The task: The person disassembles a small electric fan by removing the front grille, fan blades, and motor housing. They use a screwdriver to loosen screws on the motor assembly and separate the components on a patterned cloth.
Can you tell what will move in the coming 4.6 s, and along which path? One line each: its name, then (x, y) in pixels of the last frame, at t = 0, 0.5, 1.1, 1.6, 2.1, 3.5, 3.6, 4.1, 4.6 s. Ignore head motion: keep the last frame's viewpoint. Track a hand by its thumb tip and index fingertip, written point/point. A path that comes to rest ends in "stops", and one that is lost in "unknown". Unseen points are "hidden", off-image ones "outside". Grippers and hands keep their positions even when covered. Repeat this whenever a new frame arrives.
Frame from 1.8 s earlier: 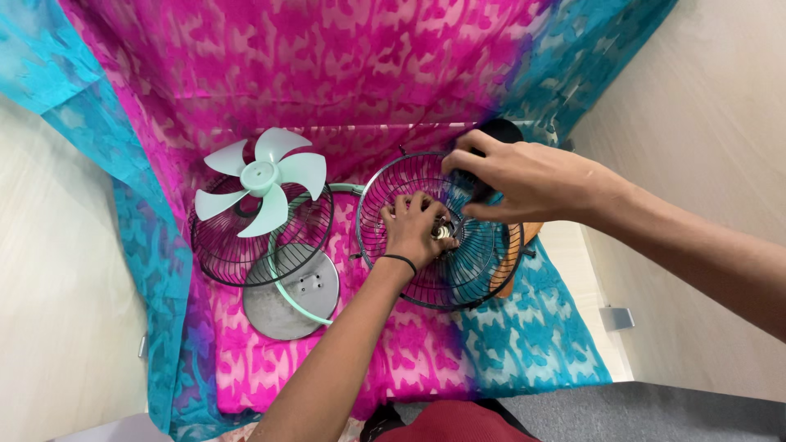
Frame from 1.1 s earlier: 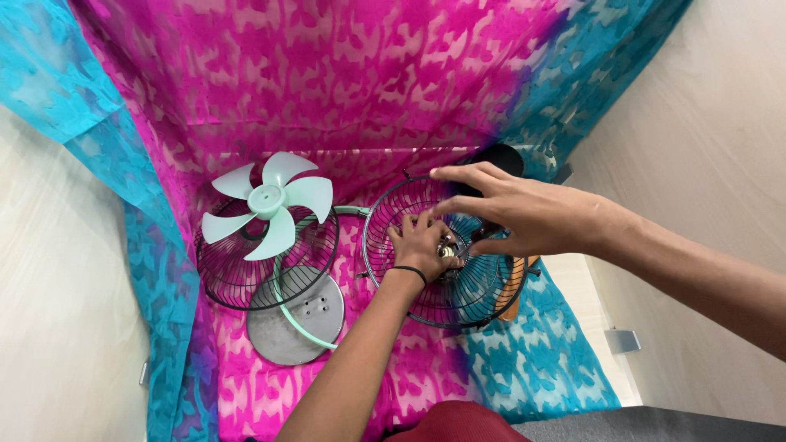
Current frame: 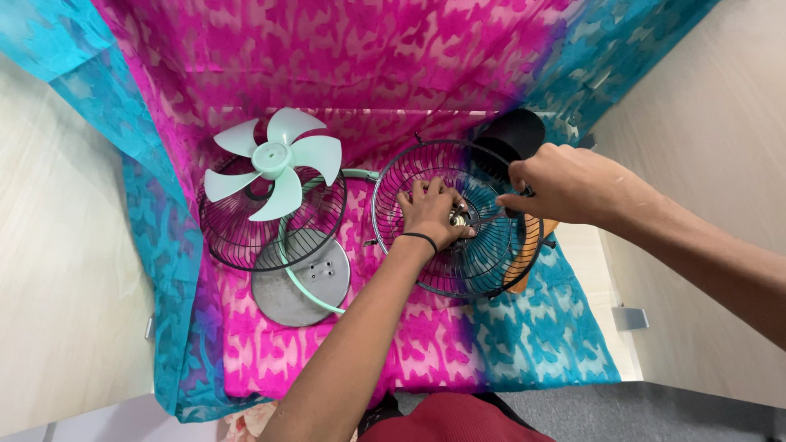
black-handled screwdriver: (511, 204) (498, 196) (504, 193) (550, 147) (487, 172) (447, 157) (446, 159) (460, 167) (457, 172)
round metal fan motor: (459, 219) (456, 216) (457, 215) (446, 221) stops
left hand: (475, 238)/(460, 207) (474, 237)/(458, 205) (473, 233)/(465, 209) (383, 213)/(343, 184) (387, 228)/(375, 202) stops
right hand: (504, 209)/(526, 195) (497, 206)/(487, 175) (503, 199)/(503, 182) (555, 135)/(580, 110) (487, 162)/(512, 145) (434, 137)/(473, 156) (435, 125)/(468, 147) (476, 169)/(454, 157) (456, 176)/(459, 160)

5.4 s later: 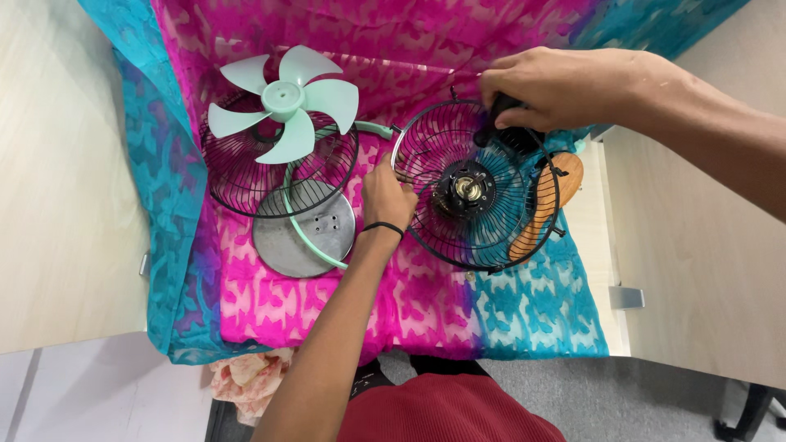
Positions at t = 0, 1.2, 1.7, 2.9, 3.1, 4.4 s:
black-handled screwdriver: (490, 126) (480, 139) (495, 140) (514, 141) (505, 129) (482, 145)
black wire rear fan grille with clips: (473, 187) (480, 190) (484, 193) (487, 196) (485, 194) (467, 183)
left hand: (405, 185)/(396, 165) (411, 187)/(390, 156) (412, 186)/(395, 154) (412, 189)/(400, 160) (413, 188)/(403, 161) (442, 197)/(437, 168)
right hand: (496, 123)/(492, 109) (484, 144)/(473, 139) (500, 141)/(499, 122) (513, 120)/(514, 96) (504, 146)/(478, 94) (495, 163)/(465, 129)

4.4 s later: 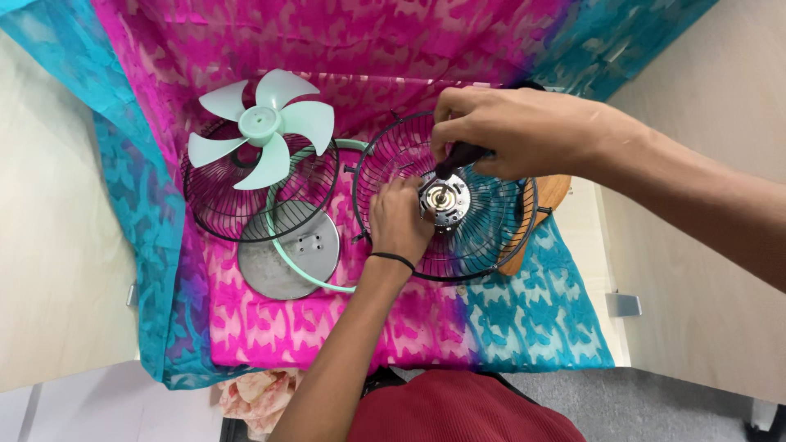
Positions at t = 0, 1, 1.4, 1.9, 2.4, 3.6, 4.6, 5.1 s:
black-handled screwdriver: (452, 161) (583, 195) (671, 262) (582, 270) (591, 284) (527, 158) (489, 166) (489, 167)
left hand: (428, 210)/(420, 181) (421, 173)/(410, 176) (416, 200)/(420, 193) (304, 187)/(298, 178) (352, 198)/(360, 192) (385, 204)/(377, 177) (463, 221)/(451, 199) (466, 222)/(452, 204)
right hand: (466, 177)/(434, 147) (611, 176)/(643, 150) (694, 190)/(694, 190) (532, 223)/(539, 218) (556, 224)/(558, 221) (538, 145)/(557, 129) (486, 144)/(513, 133) (486, 148)/(511, 137)

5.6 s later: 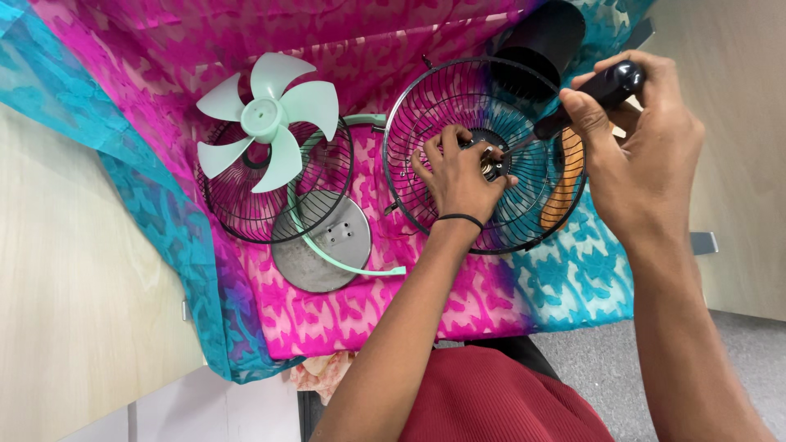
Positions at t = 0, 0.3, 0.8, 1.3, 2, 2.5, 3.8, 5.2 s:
black-handled screwdriver: (565, 115) (562, 122) (591, 123) (642, 128) (673, 132) (688, 130) (697, 176) (638, 225)
black wire rear fan grille with clips: (483, 155) (485, 154) (487, 159) (492, 158) (479, 163) (479, 163) (479, 163) (463, 165)
round metal fan motor: (490, 161) (491, 161) (487, 163) (481, 158) (461, 173) stops
left hand: (516, 184)/(495, 163) (518, 186)/(498, 165) (500, 176)/(497, 170) (502, 180)/(496, 172) (494, 169)/(489, 162) (496, 172)/(490, 168) (494, 118)/(493, 108) (378, 188)/(382, 179)
right hand: (568, 93)/(600, 71) (564, 98)/(595, 78) (595, 101)/(629, 81) (666, 107)/(696, 80) (702, 115)/(726, 86) (712, 112)/(737, 80) (744, 76)/(722, 59) (592, 183)/(617, 174)

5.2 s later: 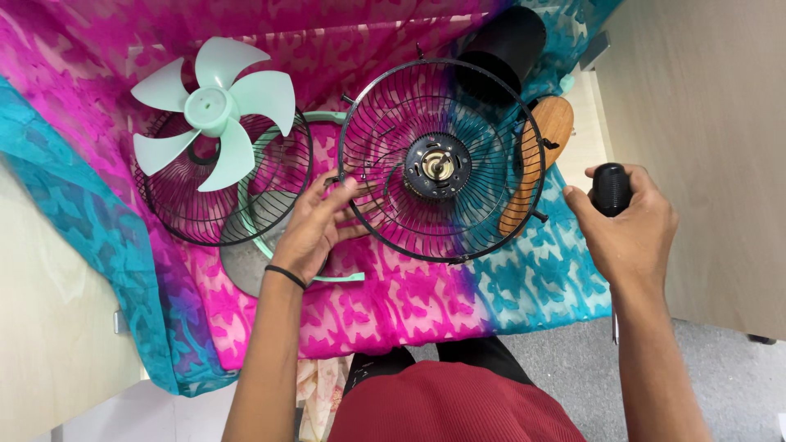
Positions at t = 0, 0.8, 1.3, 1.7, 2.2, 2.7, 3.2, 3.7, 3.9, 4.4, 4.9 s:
black-handled screwdriver: (612, 233) (617, 226) (633, 230) (596, 222) (565, 208) (548, 180) (516, 190) (496, 181) (494, 182) (480, 182) (452, 177)
black wire rear fan grille with clips: (440, 162) (443, 60) (332, 42) (181, 90) (176, 96) stops
left hand: (349, 185)/(354, 175) (325, 136)/(329, 104) (195, 110)/(229, 111) (91, 163)/(111, 163) (115, 166)/(123, 167) (421, 208)/(365, 159) (447, 195)/(430, 137) (451, 198)/(428, 139) (444, 202)/(427, 140) (447, 205)/(428, 143) (448, 193)/(433, 136)
right hand: (569, 189)/(593, 180) (643, 146)/(598, 149) (651, 144)/(613, 147) (599, 140)/(568, 145) (540, 150)/(529, 147) (532, 174)/(550, 146) (524, 174)/(552, 150) (489, 170)/(513, 152) (488, 172)/(514, 152) (467, 174)/(493, 149) (447, 193)/(455, 168)

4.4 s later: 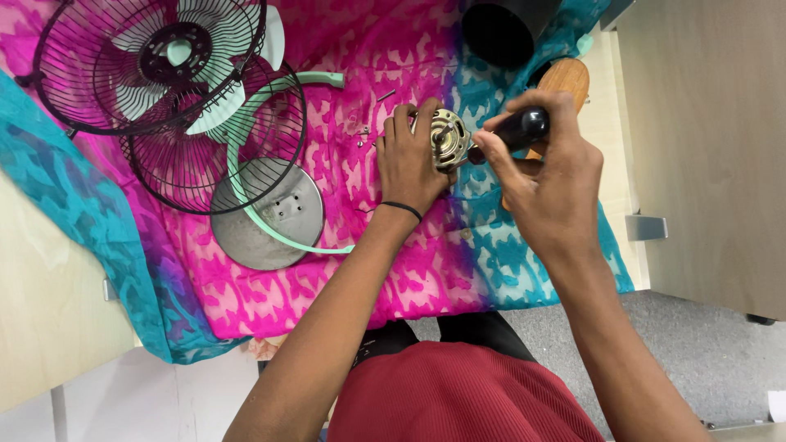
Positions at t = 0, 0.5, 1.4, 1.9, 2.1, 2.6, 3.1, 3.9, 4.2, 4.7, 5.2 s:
black-handled screwdriver: (495, 144) (466, 136) (483, 137) (482, 137) (484, 134) (511, 136) (580, 195) (514, 180) (512, 193) (511, 203) (500, 223)
round metal fan motor: (443, 139) (444, 136) (452, 139) (453, 142) (452, 142) (462, 139) (479, 152) (435, 160) (436, 158) (443, 150) (449, 148)
left hand: (451, 172)/(434, 104) (453, 160)/(440, 96) (454, 174)/(452, 99) (453, 172)/(457, 102) (453, 171)/(458, 103) (456, 169)/(468, 100) (436, 175)/(493, 144) (405, 170)/(406, 101) (465, 198)/(414, 122) (462, 176)/(422, 126) (463, 170)/(429, 119)
right hand: (481, 134)/(512, 106) (462, 154)/(470, 127) (500, 163)/(490, 133) (460, 149)/(486, 113) (462, 134)/(504, 112) (491, 146)/(530, 118) (630, 198)/(637, 186) (568, 193)/(570, 185) (546, 208)/(560, 193) (544, 230)/(546, 202) (543, 226)/(517, 260)

